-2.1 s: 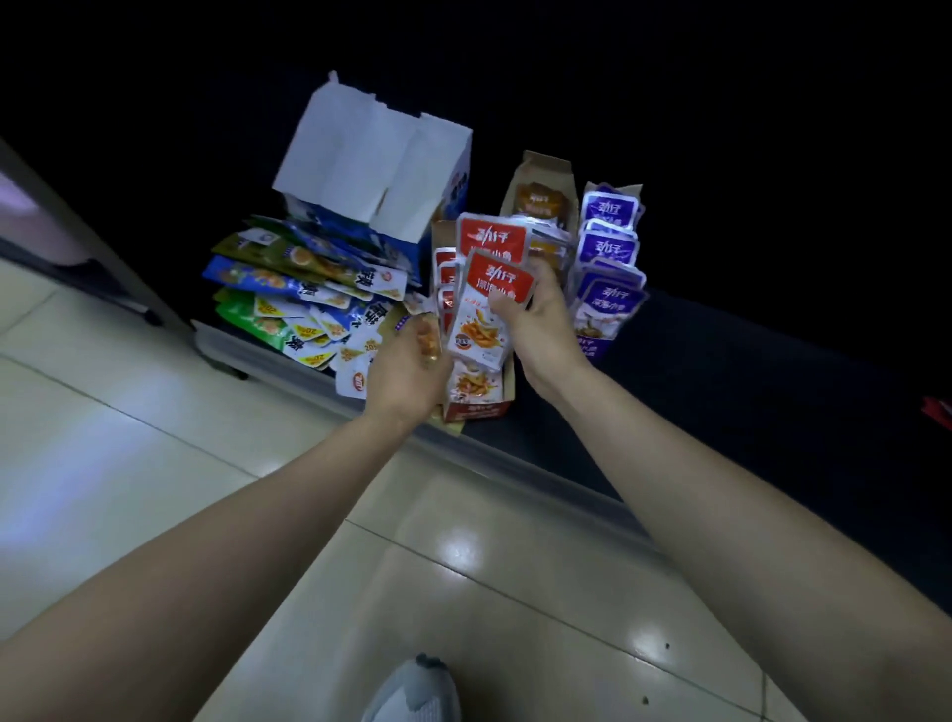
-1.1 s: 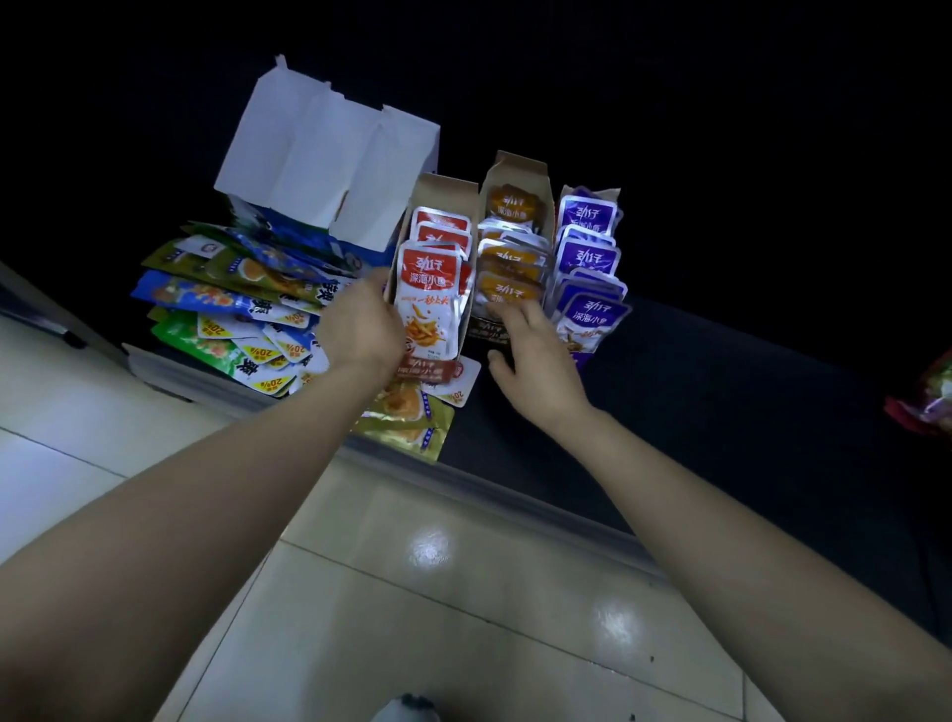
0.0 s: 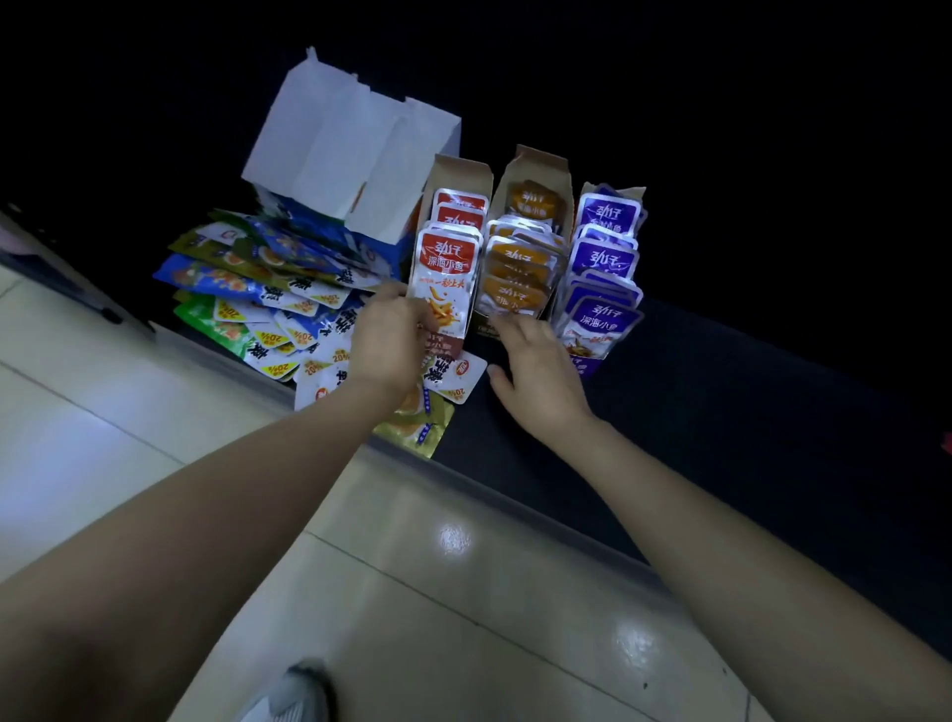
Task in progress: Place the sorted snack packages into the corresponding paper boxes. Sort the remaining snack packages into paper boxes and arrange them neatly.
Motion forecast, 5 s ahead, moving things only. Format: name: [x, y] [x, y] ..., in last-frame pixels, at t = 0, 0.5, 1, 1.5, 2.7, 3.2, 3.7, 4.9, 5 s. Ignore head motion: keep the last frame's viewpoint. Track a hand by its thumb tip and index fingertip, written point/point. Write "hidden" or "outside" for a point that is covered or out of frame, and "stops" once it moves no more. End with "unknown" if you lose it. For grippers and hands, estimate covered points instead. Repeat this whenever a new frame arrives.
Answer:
box of red snack packets: [446, 268] [452, 240] [452, 229] stops
blue and white paper box: [408, 186] [408, 186] [410, 191] [406, 176] [738, 300] [764, 325] [708, 354] stops
small bunch of blue snack packets: hidden hidden hidden hidden hidden hidden hidden [316, 285] [349, 313]
left hand: [410, 326]/[424, 319] [390, 292]/[398, 275] [319, 292]/[332, 266] [307, 301]/[325, 265] [684, 389]/[690, 342] [675, 400]/[695, 353] [623, 420]/[651, 404] [231, 277]/[226, 252] [280, 288]/[280, 264]
right hand: [495, 360]/[493, 308] [462, 315]/[453, 306] [384, 269]/[389, 230] [397, 234]/[380, 231] [727, 411]/[747, 413] [749, 415]/[769, 421] [693, 398]/[682, 387] [384, 328]/[365, 331] [404, 347]/[390, 349]

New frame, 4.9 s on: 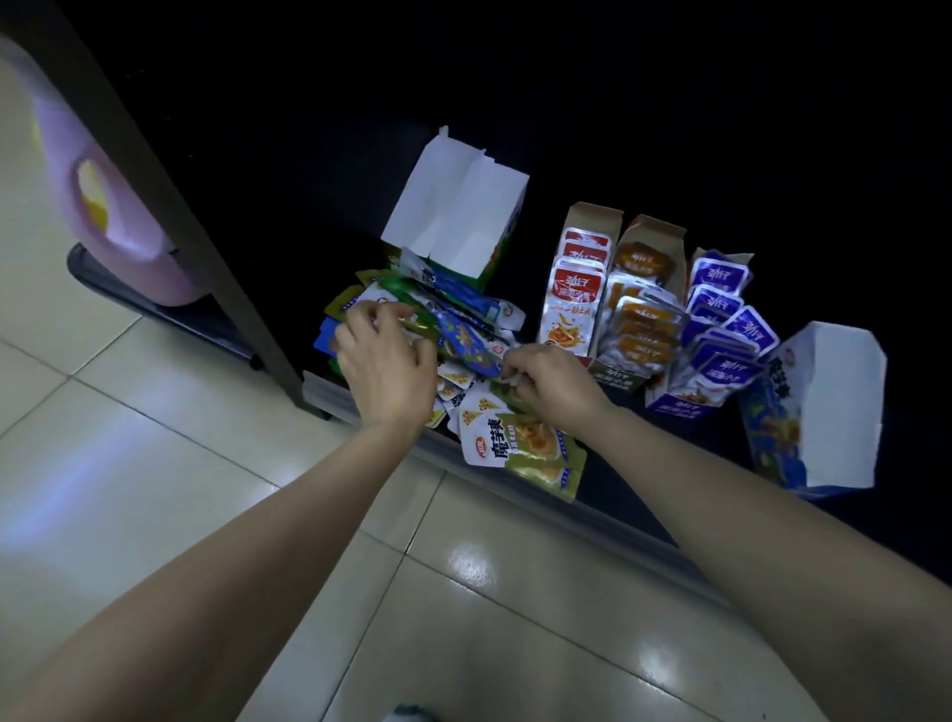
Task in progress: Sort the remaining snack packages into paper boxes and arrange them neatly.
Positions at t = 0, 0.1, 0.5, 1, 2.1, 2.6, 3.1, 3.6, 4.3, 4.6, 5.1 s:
small bunch of blue snack packets: [464, 339] [493, 365] [568, 426] [574, 420] [404, 358] [406, 376] [398, 352] [480, 399] [529, 392] [383, 447] [265, 579]
blue snack packet: hidden hidden hidden hidden [458, 312] [483, 350] [528, 373] [591, 385] [533, 392] [388, 446] [268, 578]
pair of yellow snack packets: hidden hidden hidden hidden hidden hidden hidden [383, 536] [383, 536] [383, 536] [351, 531]
green snack packet: hidden hidden hidden hidden hidden [441, 334] [481, 367] [553, 427] stops
left hand: [411, 337]/[402, 313] [447, 345]/[439, 322] [545, 350]/[533, 352] [502, 371]/[477, 334] [379, 330]/[379, 338] [385, 347]/[382, 370] [371, 329]/[372, 341] [463, 371]/[455, 384] [496, 361]/[507, 372] [379, 435]/[379, 425] [250, 563]/[234, 562]
right hand: [527, 379]/[508, 382] [545, 396]/[530, 398] [596, 447]/[596, 428] [569, 421]/[581, 407] [461, 338]/[474, 318] [470, 385]/[482, 337] [513, 412]/[530, 354] [568, 415]/[585, 369] [531, 425]/[520, 401] [407, 450]/[402, 429] [356, 535]/[374, 446]

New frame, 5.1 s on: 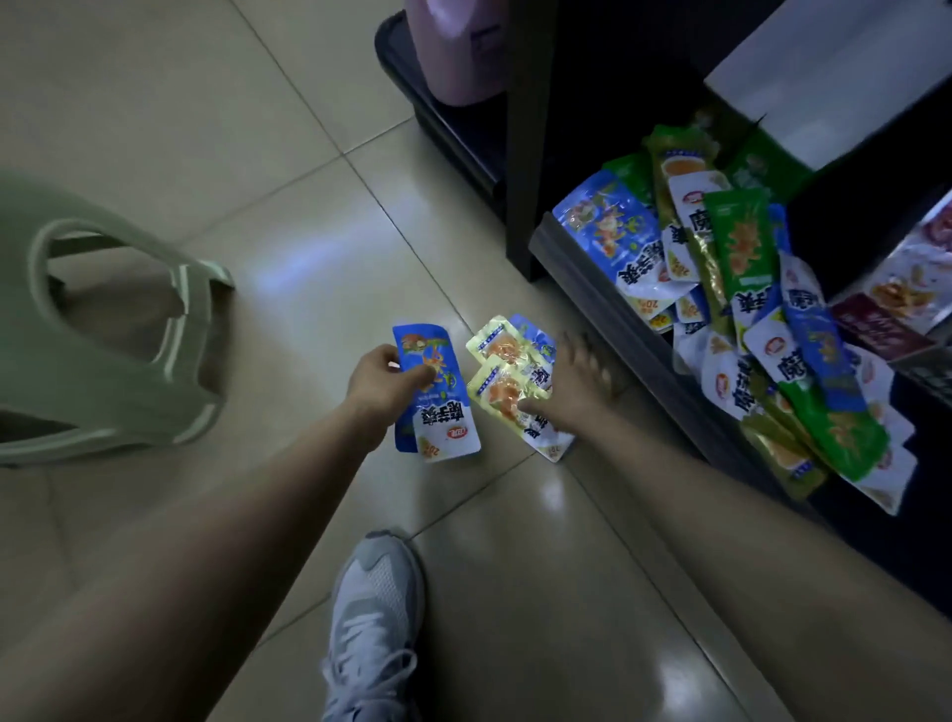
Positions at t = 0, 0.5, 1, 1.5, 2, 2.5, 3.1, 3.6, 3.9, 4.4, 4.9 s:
small bunch of blue snack packets: [434, 392] [436, 380] [585, 285] [780, 370] [813, 389] [827, 417] [834, 434] [851, 515] [843, 473] [849, 468] [918, 461]
blue snack packet: [437, 392] [440, 378] [602, 292] [807, 387] [841, 401] hidden hidden hidden hidden hidden hidden
blue snack packet: [535, 345] [518, 352] [766, 251] outside outside [908, 489] outside outside outside outside outside
pair of yellow snack packets: [516, 393] [507, 383] [735, 318] outside outside stops
left hand: [429, 371]/[417, 363] [432, 358]/[421, 351] [592, 268]/[595, 258] [837, 347]/[807, 345] [879, 374]/[857, 356] [895, 466]/[889, 422] [915, 467]/[920, 439] [944, 535]/[939, 512] [906, 463]/[890, 438] [898, 429]/[894, 420] [930, 485]/[950, 453]
right hand: [515, 400]/[566, 328] [511, 400]/[530, 371] [705, 326]/[737, 279] outside outside [937, 464]/outside outside outside outside outside outside

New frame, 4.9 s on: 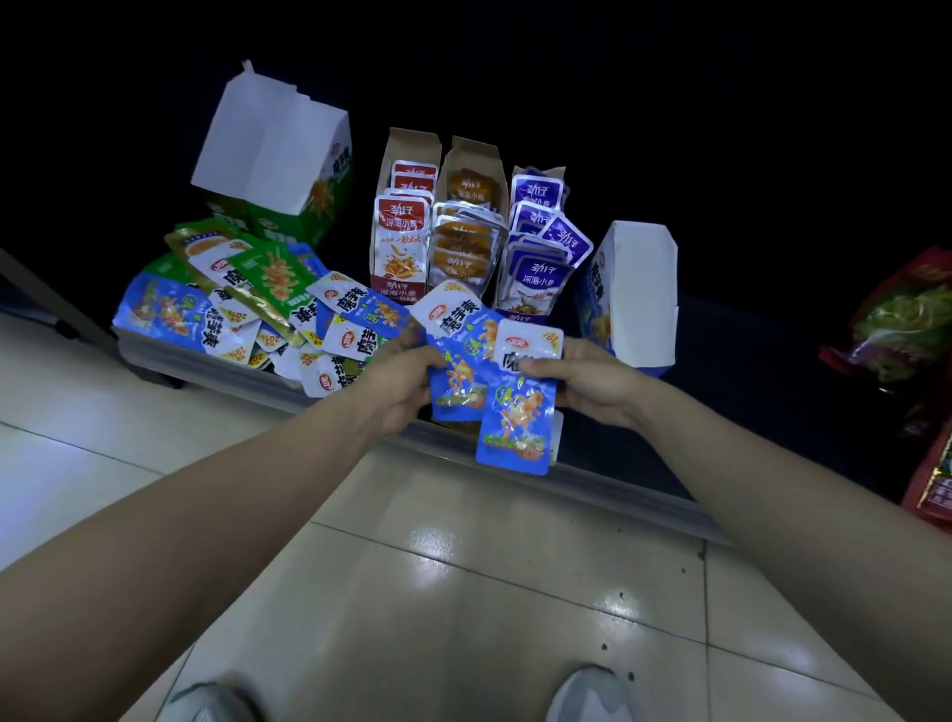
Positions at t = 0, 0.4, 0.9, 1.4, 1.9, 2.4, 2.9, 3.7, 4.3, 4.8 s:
blue and white paper box: [631, 298] [631, 298] [617, 282] [622, 370] [629, 367] [636, 354] [630, 354] [633, 335] stops
small bunch of blue snack packets: [458, 351] [470, 359] [667, 316] [703, 278] [674, 290] [652, 309] stops
blue snack packet: [521, 396] [542, 345] [666, 316] hidden hidden hidden hidden hidden hidden hidden
large bunch of blue snack packets: hidden hidden [378, 308] [378, 308] [378, 308] [378, 308] [378, 308] [366, 308] [392, 297] [450, 354]
left hand: [446, 362]/[448, 338] [462, 349]/[461, 329] [617, 311]/[619, 279] [600, 394]/[598, 394] [627, 399]/[616, 367] [631, 411]/[612, 387] [609, 401]/[610, 380] [331, 357]/[332, 328] [334, 359]/[331, 340] [377, 385]/[381, 330]
right hand: [515, 366]/[505, 351] [544, 321]/[533, 312] [663, 305]/[653, 288] [699, 277]/[716, 259] [676, 290]/[690, 287] [656, 313]/[666, 305] [669, 294]/[688, 291] [381, 346]/[383, 319] [406, 309]/[419, 307] [462, 380]/[473, 374]

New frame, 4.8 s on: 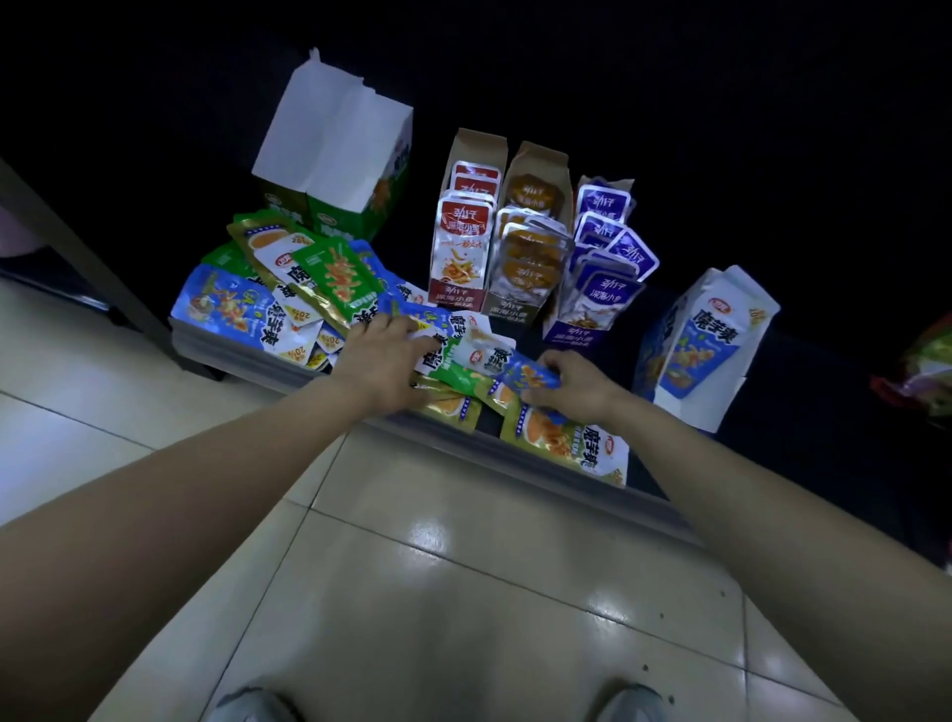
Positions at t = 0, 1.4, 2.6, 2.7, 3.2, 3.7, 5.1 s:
large bunch of blue snack packets: [509, 365] [540, 353] [516, 356] [507, 354] [481, 341] [234, 300] [211, 360]
green snack packet: [449, 366] [540, 430] [540, 430] [540, 430] [540, 430] hidden hidden
green snack packet: [341, 278] [392, 290] [485, 354] stops
left hand: [437, 393]/[440, 336] [462, 381]/[432, 330] [457, 401]/[456, 368] [455, 390]/[451, 374] [417, 322]/[415, 338] [230, 295]/[210, 291] [221, 348]/[193, 349]
right hand: [521, 393]/[532, 387] [538, 358]/[541, 367] [515, 349]/[520, 332] [507, 348]/[517, 323] [481, 334]/[470, 329] [311, 288]/[310, 268] [316, 335]/[339, 294]

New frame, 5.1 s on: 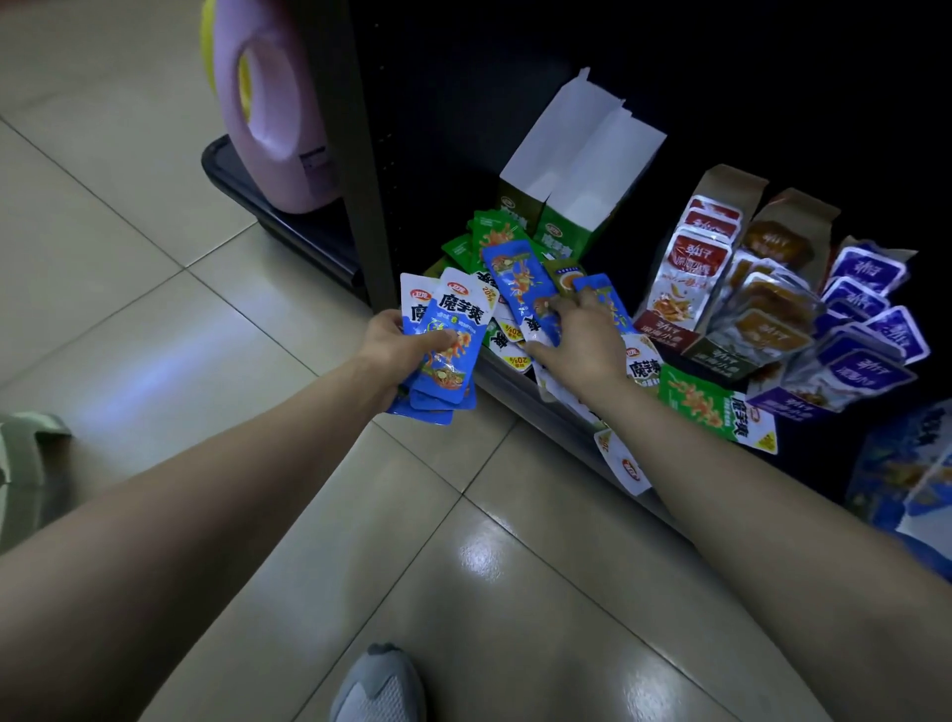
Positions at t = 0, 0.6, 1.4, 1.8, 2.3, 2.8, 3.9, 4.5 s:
large bunch of blue snack packets: [443, 342] [436, 349] [493, 383] [448, 369] [479, 386] [532, 391] [506, 360] [516, 372]
left hand: [459, 334]/[437, 330] [454, 340]/[436, 336] [511, 370]/[503, 374] [452, 367]/[436, 349] [475, 406]/[484, 386] [502, 415]/[522, 371] [522, 350]/[493, 339] [521, 358]/[511, 349]
right hand: [525, 340]/[551, 304] [531, 339]/[539, 297] [581, 379]/[542, 372] [574, 394]/[566, 360] [520, 349]/[512, 341] [592, 353]/[587, 341] [582, 363]/[620, 330] [580, 394]/[548, 341]

